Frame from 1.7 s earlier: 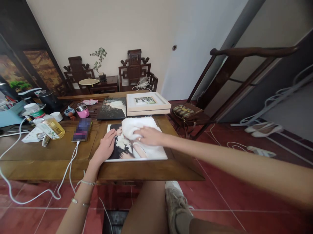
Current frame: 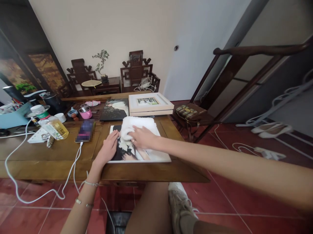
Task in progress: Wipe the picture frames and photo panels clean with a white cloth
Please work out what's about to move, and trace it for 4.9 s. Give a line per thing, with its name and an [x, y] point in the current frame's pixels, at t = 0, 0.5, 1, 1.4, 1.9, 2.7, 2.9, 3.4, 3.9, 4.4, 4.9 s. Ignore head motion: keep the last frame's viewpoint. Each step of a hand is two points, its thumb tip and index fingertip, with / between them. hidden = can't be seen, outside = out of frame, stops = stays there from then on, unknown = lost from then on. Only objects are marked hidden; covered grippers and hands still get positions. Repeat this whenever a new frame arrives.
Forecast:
white folded cloth: [139, 129] [135, 155] [128, 123] [133, 123] [158, 140] [162, 142] [160, 151] [157, 129] [154, 133] [156, 152] [152, 124]
right hand: [132, 141]/[128, 138] [133, 177]/[126, 171] [123, 129]/[119, 132] [130, 129]/[125, 131] [161, 157]/[154, 157] [161, 161]/[154, 160] [164, 172]/[158, 172] [158, 141]/[152, 140] [158, 147]/[150, 146] [161, 173]/[155, 172] [149, 132]/[143, 129]

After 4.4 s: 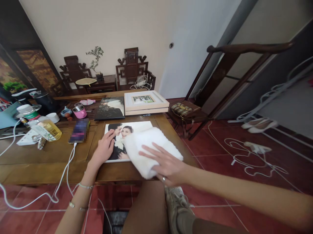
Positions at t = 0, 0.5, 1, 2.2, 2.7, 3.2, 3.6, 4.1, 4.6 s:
white folded cloth: [151, 151] [148, 122] [146, 153] [138, 121] [135, 145] [135, 131] [135, 143] [125, 138] [140, 135]
left hand: [114, 140]/[118, 133] [114, 139]/[118, 133] [114, 140]/[117, 134] [113, 140]/[116, 132] [113, 140]/[117, 132] [112, 140]/[116, 132] [113, 140]/[116, 132] [108, 134]/[112, 127] [115, 140]/[117, 133]
right hand: [156, 172]/[150, 171] [144, 131]/[138, 128] [148, 175]/[141, 172] [135, 130]/[129, 128] [136, 166]/[128, 161] [129, 145]/[123, 140] [132, 162]/[125, 157] [121, 155]/[115, 149] [135, 149]/[133, 148]

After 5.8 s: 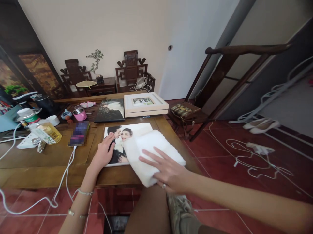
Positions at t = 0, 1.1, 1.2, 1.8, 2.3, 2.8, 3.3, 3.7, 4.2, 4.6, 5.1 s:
white folded cloth: [152, 156] [151, 137] [148, 128] [146, 150] [142, 131] [137, 142] [139, 149] [133, 139] [134, 142] [138, 143] [125, 145]
left hand: [115, 143]/[116, 135] [115, 143]/[117, 135] [115, 143]/[117, 135] [115, 143]/[117, 135] [115, 143]/[117, 135] [114, 143]/[117, 135] [114, 143]/[117, 135] [113, 143]/[117, 135] [113, 143]/[117, 135] [114, 143]/[117, 135] [109, 138]/[111, 129]
right hand: [158, 177]/[152, 178] [155, 152]/[149, 152] [151, 138]/[145, 137] [144, 170]/[137, 166] [138, 143]/[133, 141] [136, 160]/[130, 156] [134, 170]/[129, 164] [128, 155]/[125, 151] [130, 159]/[126, 156] [133, 160]/[129, 155] [122, 165]/[115, 160]

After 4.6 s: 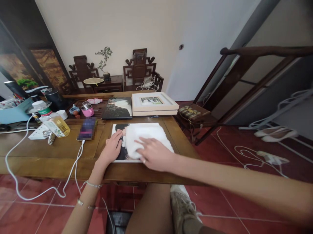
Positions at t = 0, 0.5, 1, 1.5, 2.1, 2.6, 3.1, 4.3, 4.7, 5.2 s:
white folded cloth: [146, 141] [133, 143] [148, 136] [125, 122] [159, 127] [162, 145] [166, 138] [163, 165] [152, 123] [153, 166]
left hand: [121, 140]/[124, 132] [118, 135]/[120, 126] [123, 141]/[126, 133] stops
right hand: [141, 158]/[137, 153] [129, 162]/[122, 157] [146, 148]/[140, 149] [120, 129]/[117, 131] [161, 137]/[154, 137] [169, 162]/[161, 165] [168, 150]/[161, 151] [163, 190]/[153, 185] [151, 132]/[145, 131] [148, 194]/[139, 182]

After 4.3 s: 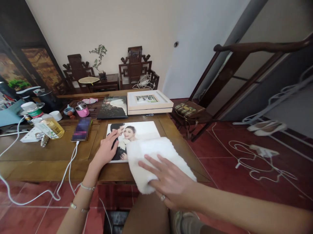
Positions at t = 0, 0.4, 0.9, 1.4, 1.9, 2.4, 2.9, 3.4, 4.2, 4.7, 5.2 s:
white folded cloth: [157, 163] [147, 122] [148, 165] [144, 124] [142, 150] [138, 135] [137, 135] [139, 147] [129, 137] [143, 135] [117, 122]
left hand: [118, 141]/[121, 135] [118, 141]/[121, 135] [118, 141]/[121, 133] [117, 140]/[120, 132] [116, 140]/[120, 132] [116, 140]/[119, 132] [116, 140]/[120, 132] [116, 140]/[120, 132] [112, 135]/[114, 126] [119, 140]/[121, 133] [118, 140]/[121, 134]
right hand: [157, 188]/[147, 184] [146, 131]/[141, 130] [143, 194]/[134, 182] [139, 135]/[134, 132] [135, 172]/[127, 163] [131, 151]/[127, 146] [130, 148]/[126, 144] [133, 167]/[127, 162] [126, 157]/[120, 153] [138, 147]/[136, 148] [111, 132]/[110, 131]

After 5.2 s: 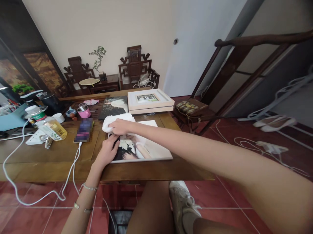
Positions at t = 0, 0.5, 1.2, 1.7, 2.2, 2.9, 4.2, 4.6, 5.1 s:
white folded cloth: [118, 122] [156, 122] [154, 124] [164, 156] [152, 123] [143, 123] [140, 148] [143, 129] [133, 154]
left hand: [120, 141]/[123, 134] [120, 141]/[121, 132] [119, 140]/[121, 132] [119, 140]/[121, 132] [119, 141]/[120, 132] [119, 141]/[121, 132] [118, 141]/[122, 133] [117, 140]/[120, 132] [111, 135]/[115, 127]
right hand: [112, 132]/[111, 131] [156, 128]/[151, 130] [153, 132]/[148, 133] [164, 181]/[154, 176] [147, 133]/[143, 132] [140, 133]/[135, 132] [134, 173]/[128, 164] [135, 143]/[132, 139] [124, 177]/[121, 169]

